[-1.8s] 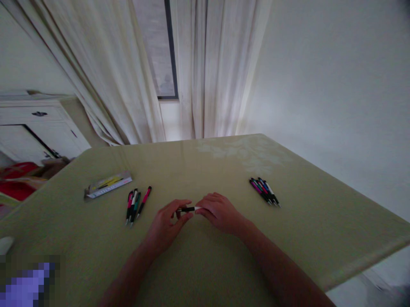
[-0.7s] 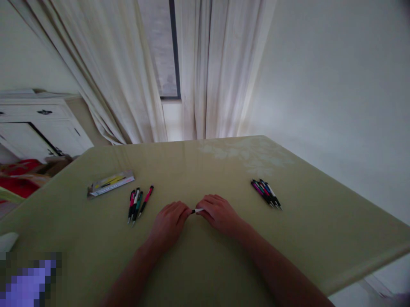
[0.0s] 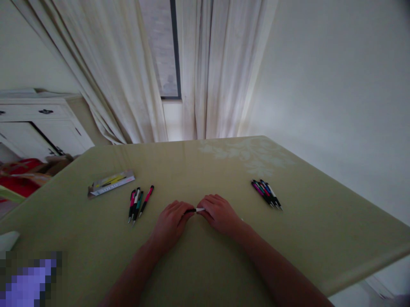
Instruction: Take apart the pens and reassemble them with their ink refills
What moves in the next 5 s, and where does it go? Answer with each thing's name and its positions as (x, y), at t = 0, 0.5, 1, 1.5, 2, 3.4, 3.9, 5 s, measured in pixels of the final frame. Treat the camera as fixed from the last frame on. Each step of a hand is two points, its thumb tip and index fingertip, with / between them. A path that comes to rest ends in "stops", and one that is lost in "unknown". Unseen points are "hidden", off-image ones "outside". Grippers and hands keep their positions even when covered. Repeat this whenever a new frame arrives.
white pen barrel with black clip: (201, 210) (202, 206) (205, 203) (208, 200) stops
black pen grip with silver tip: (190, 211) (190, 207) (185, 208) (180, 208) (175, 209) (180, 210) hidden (183, 205)
thin ink refill: hidden (196, 206) (194, 204) (196, 200) (199, 194) (196, 198) (185, 202) hidden
left hand: (192, 212)/(194, 212) (187, 208)/(193, 205) (186, 208)/(189, 207) (182, 203)/(184, 206) (182, 206)/(179, 210) (186, 207)/(182, 212) (180, 203)/(181, 204) (183, 206)/(189, 196)
right hand: (198, 211)/(200, 211) (200, 208)/(197, 206) (201, 203)/(201, 205) (205, 198)/(204, 202) (208, 196)/(207, 198) (205, 199)/(204, 202) (203, 200)/(199, 199) (204, 206)/(200, 204)

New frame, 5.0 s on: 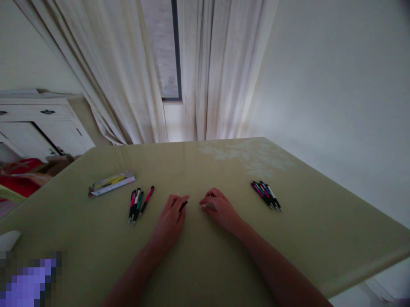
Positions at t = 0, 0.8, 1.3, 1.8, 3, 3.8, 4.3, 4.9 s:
black pen grip with silver tip: (183, 206) (195, 209) stops
thin ink refill: hidden (175, 203) (175, 203) (175, 203) (202, 193) (199, 200) stops
left hand: (183, 207)/(189, 197) (195, 219)/(201, 214) (168, 198)/(172, 195) (168, 203)/(167, 207) (185, 205)/(185, 206) (183, 201)/(187, 200) (181, 200)/(184, 199) (185, 203)/(189, 202)

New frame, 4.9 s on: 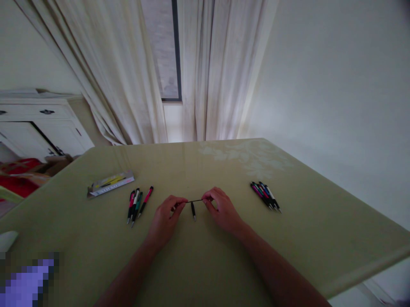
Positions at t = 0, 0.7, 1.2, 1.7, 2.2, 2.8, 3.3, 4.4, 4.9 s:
black pen grip with silver tip: (193, 210) (193, 210) (181, 203) (179, 201) (186, 209) (181, 207) (185, 207) (188, 210) (187, 210)
thin ink refill: (197, 200) (200, 197) (199, 198) (197, 199) (195, 205) (187, 203) (192, 204) hidden hidden
left hand: (185, 203)/(188, 202) (189, 208)/(191, 199) (183, 204)/(188, 198) (182, 202)/(186, 197) (188, 210)/(195, 204) (183, 207)/(188, 202) (185, 208)/(191, 204) (191, 210)/(194, 208) (192, 211)/(194, 209)
right hand: (204, 200)/(203, 202) (205, 199)/(203, 201) (205, 199)/(204, 201) (205, 198)/(204, 201) (201, 203)/(200, 205) (211, 200)/(205, 202) (205, 197)/(204, 198) (200, 206)/(198, 205) (198, 207)/(199, 206)

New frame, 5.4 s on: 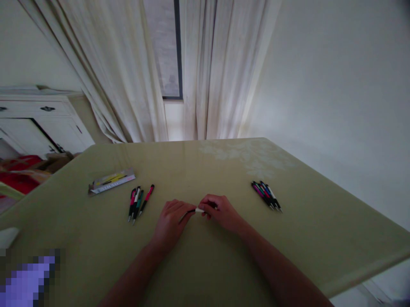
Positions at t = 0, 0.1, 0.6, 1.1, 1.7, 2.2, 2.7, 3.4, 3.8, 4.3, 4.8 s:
white pen barrel with black clip: (205, 210) (205, 208) (205, 207) (206, 205) (208, 204) (208, 204) (208, 204) (209, 199) (210, 191) (207, 191) (209, 194)
black pen grip with silver tip: (190, 211) (190, 211) (190, 211) (188, 205) (190, 203) (192, 204) (192, 204) (195, 204) (194, 201) (189, 198) (190, 201)
left hand: (195, 211)/(197, 209) (194, 211)/(196, 208) (195, 212)/(197, 210) (190, 205)/(189, 200) (188, 204)/(185, 198) (187, 203)/(186, 202) (188, 204)/(188, 202) (190, 206)/(189, 204) (191, 205)/(190, 203) (187, 203)/(186, 200) (187, 204)/(187, 201)
right hand: (199, 204)/(199, 210) (199, 204)/(199, 210) (197, 208)/(200, 213) (200, 202)/(203, 211) (201, 200)/(203, 210) (201, 200)/(203, 210) (202, 200)/(203, 210) (207, 192)/(205, 195) (210, 189)/(208, 185) (218, 184)/(205, 186) (221, 186)/(210, 190)

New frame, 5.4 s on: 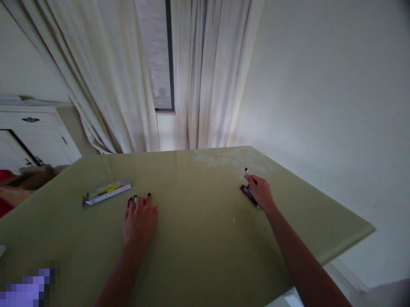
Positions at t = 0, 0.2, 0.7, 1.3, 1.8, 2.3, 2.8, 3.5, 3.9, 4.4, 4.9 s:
white pen barrel with black clip: (248, 175) (264, 192) (261, 192) (257, 192) stops
black pen grip with silver tip: (255, 205) (271, 205) (269, 205) stops
red pen barrel with black clip: (149, 197) (149, 198) (190, 196) (198, 210) (197, 213) (197, 212) (198, 211) (197, 212) (197, 213) (198, 210) (201, 208)
black pen grip with silver tip: (159, 210) (164, 208) (178, 204) (189, 213) (187, 214) (183, 215) (183, 213) (186, 215) (185, 215) (185, 213) (179, 213)
left hand: (155, 206)/(154, 200) (145, 208)/(146, 206) (177, 203)/(181, 201) (187, 215)/(190, 212) (186, 216)/(187, 218) (185, 215)/(185, 219) (184, 215)/(184, 216) (185, 215)/(185, 218) (185, 216)/(188, 216) (183, 215)/(185, 217) (181, 213)/(184, 215)
right hand: (245, 175)/(245, 183) (259, 187)/(263, 195) (226, 184)/(224, 183) (193, 216)/(194, 218) (190, 218)/(195, 218) (190, 218)/(193, 218) (190, 218)/(194, 217) (190, 218)/(194, 217) (190, 219)/(191, 217) (192, 215)/(193, 214) (196, 210)/(196, 211)

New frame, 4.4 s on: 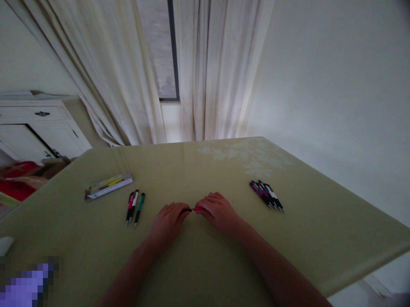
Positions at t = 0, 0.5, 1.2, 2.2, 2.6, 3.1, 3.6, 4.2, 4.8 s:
red pen barrel with black clip: (201, 209) (204, 207) (211, 198) (215, 201) (215, 201) (215, 201) (215, 201) hidden hidden
black pen grip with silver tip: (188, 211) (181, 210) (180, 208) (181, 209) (178, 209) (179, 212) (177, 210) (176, 212) (180, 212)
thin ink refill: (193, 210) (190, 207) (189, 204) (194, 205) (200, 199) (215, 181) (206, 188) (203, 191) (202, 192)
left hand: (186, 211)/(189, 213) (184, 210)/(187, 211) (184, 207)/(185, 208) (186, 209)/(186, 210) (182, 208)/(182, 211) stops
right hand: (195, 212)/(196, 210) (200, 207)/(200, 208) (207, 197)/(206, 197) (200, 204)/(200, 206) (207, 197)/(207, 199) (219, 184)/(219, 185) (213, 191)/(212, 191) (210, 194)/(209, 194) (208, 195)/(207, 196)

